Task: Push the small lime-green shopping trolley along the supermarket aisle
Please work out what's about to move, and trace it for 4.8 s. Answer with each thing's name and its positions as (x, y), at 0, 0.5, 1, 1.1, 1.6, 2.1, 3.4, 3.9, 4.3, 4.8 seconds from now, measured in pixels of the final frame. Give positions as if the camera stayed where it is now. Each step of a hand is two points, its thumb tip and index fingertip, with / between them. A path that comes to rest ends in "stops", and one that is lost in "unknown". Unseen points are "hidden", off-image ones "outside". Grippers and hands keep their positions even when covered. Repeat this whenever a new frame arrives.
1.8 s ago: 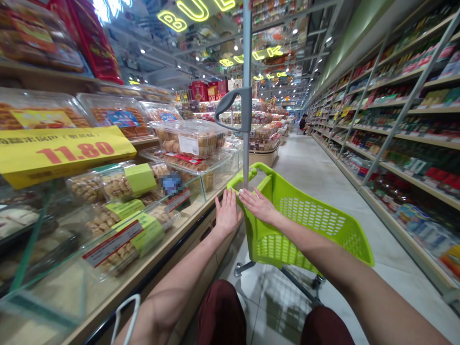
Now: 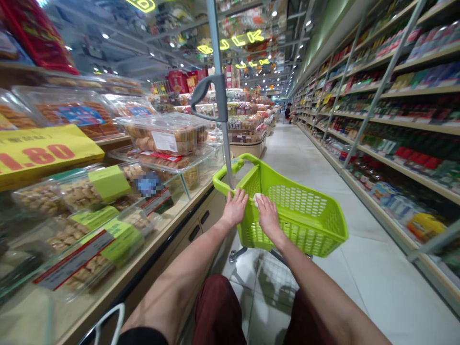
small white wipe: (257, 197) (281, 208) (296, 214) (297, 215) (331, 226) (326, 224) (288, 212) (287, 214) (277, 210) (283, 212)
left hand: (242, 208)/(249, 194) (263, 221)/(268, 207) (282, 230)/(284, 215) (286, 233)/(288, 217) (309, 242)/(310, 227) (308, 245)/(311, 228) (263, 222)/(265, 204) (258, 218)/(259, 202) (253, 216)/(253, 201) (247, 214)/(248, 198)
right hand: (264, 210)/(257, 199) (284, 221)/(277, 209) (301, 231)/(294, 218) (303, 233)/(294, 219) (332, 243)/(325, 227) (328, 242)/(321, 227) (293, 228)/(286, 214) (292, 226)/(286, 212) (281, 223)/(275, 210) (288, 222)/(285, 209)

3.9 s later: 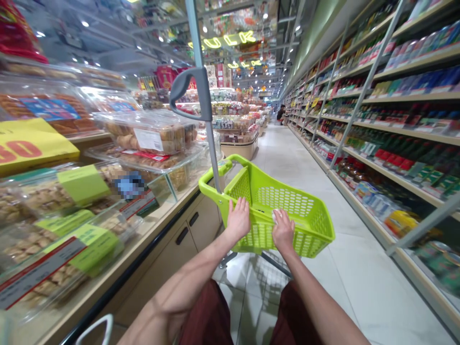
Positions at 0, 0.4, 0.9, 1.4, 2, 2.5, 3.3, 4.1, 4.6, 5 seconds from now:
lime-green shopping trolley: (270, 213) (272, 215) (277, 215) (279, 218) (276, 217) (275, 216) (273, 214) (272, 212) stops
small white wipe: (275, 214) (266, 210) (272, 212) (255, 205) (244, 200) (235, 196) (252, 202) (284, 214) (294, 216) (302, 219)
left hand: (246, 219)/(247, 202) (241, 217)/(241, 202) (235, 215)/(236, 199) (238, 218)/(240, 202) (226, 218)/(228, 199) (218, 213)/(219, 193) (234, 216)/(239, 201) (251, 225)/(256, 208) (263, 230)/(269, 214) (274, 234)/(279, 219)
right hand: (280, 225)/(274, 211) (269, 223)/(263, 210) (276, 221)/(273, 208) (260, 217)/(255, 204) (247, 210)/(244, 197) (238, 206)/(233, 195) (256, 217)/(248, 205) (285, 225)/(279, 214) (294, 228)/(288, 217) (305, 233)/(297, 221)

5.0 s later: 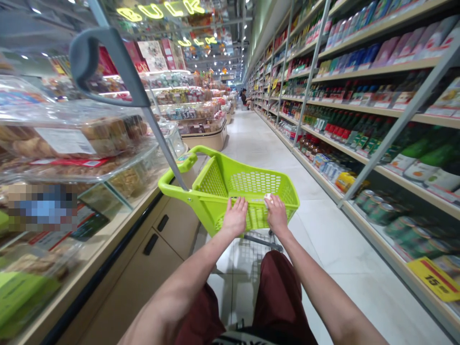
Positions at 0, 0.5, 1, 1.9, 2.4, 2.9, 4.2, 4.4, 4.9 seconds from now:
lime-green shopping trolley: (237, 196) (236, 197) (237, 197) (244, 206) (244, 206) (234, 225) (233, 209) stops
small white wipe: (268, 197) (275, 198) (275, 199) (241, 201) (233, 202) (118, 125) (180, 207) (193, 224) (193, 220)
left hand: (244, 217)/(248, 203) (258, 220)/(262, 206) (254, 219)/(256, 203) (204, 223)/(204, 201) (190, 231)/(192, 206) (169, 222)/(158, 196) (177, 240)/(171, 218) (180, 249)/(175, 226) (188, 259)/(184, 236)
right hand: (272, 209)/(264, 200) (278, 212)/(270, 202) (276, 213)/(269, 201) (245, 210)/(237, 201) (238, 211)/(231, 203) (152, 155)/(122, 140) (193, 218)/(179, 215) (202, 230)/(190, 229) (203, 229)/(191, 226)

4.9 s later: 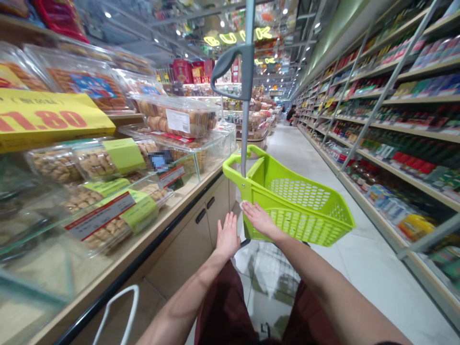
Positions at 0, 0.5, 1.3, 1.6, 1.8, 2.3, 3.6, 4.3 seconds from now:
small white wipe: (244, 205) (245, 195) (252, 211) (266, 188) (268, 200) (279, 204) (305, 220) (323, 224)
left hand: (236, 237)/(236, 216) (241, 223)/(240, 203) (247, 227)/(246, 207) (255, 227)/(255, 206) (262, 230)/(262, 208) (271, 234)/(272, 211) (301, 239)/(303, 219) (319, 249)/(319, 226)
right hand: (251, 216)/(241, 210) (253, 207)/(243, 200) (257, 221)/(249, 214) (272, 204)/(263, 192) (276, 215)/(265, 205) (287, 219)/(276, 207) (309, 236)/(300, 224) (330, 239)/(322, 226)

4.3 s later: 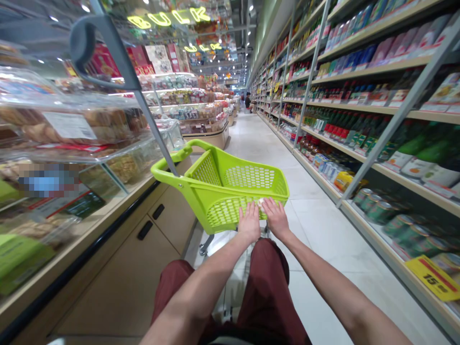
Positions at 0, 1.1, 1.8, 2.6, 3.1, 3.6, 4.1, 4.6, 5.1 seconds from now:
small white wipe: (262, 202) (275, 206) (257, 194) (237, 201) (226, 195) (208, 190) (194, 183) (174, 188) (170, 194)
left hand: (258, 226)/(257, 205) (267, 227)/(267, 208) (244, 219)/(248, 200) (228, 217)/(229, 200) (214, 215)/(215, 198) unknown
right hand: (268, 214)/(261, 204) (282, 218)/(274, 207) (264, 209)/(257, 198) (242, 215)/(234, 207) (233, 209)/(222, 201) (216, 203)/(205, 195) (205, 198)/(192, 189) (187, 197)/(174, 190) (183, 204)/(169, 199)

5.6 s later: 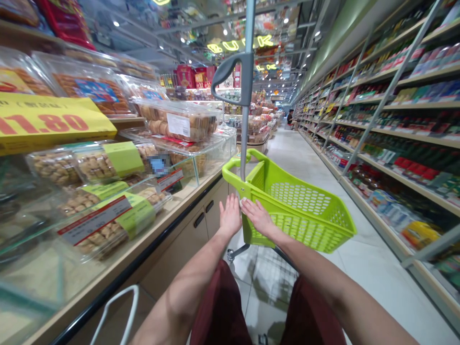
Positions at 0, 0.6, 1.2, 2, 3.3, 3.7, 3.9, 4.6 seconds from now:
lime-green shopping trolley: (289, 206) (290, 208) (294, 213) (302, 224) (297, 236) (299, 231) (300, 233) (300, 235)
small white wipe: (243, 202) (259, 187) (268, 195) (263, 197) (244, 148) (242, 184) (243, 160) (242, 145)
left hand: (237, 216)/(236, 197) (240, 198)/(240, 179) (243, 197)/(243, 182) (242, 210)/(247, 192) (239, 191)/(235, 166) (233, 193)/(230, 169) (237, 194)/(234, 169) (238, 196)/(236, 172)
right hand: (250, 213)/(240, 206) (266, 203)/(257, 191) (274, 204)/(268, 192) (270, 207)/(264, 193) (255, 170)/(241, 159) (251, 200)/(239, 192) (253, 183)/(240, 174) (252, 164)/(239, 152)

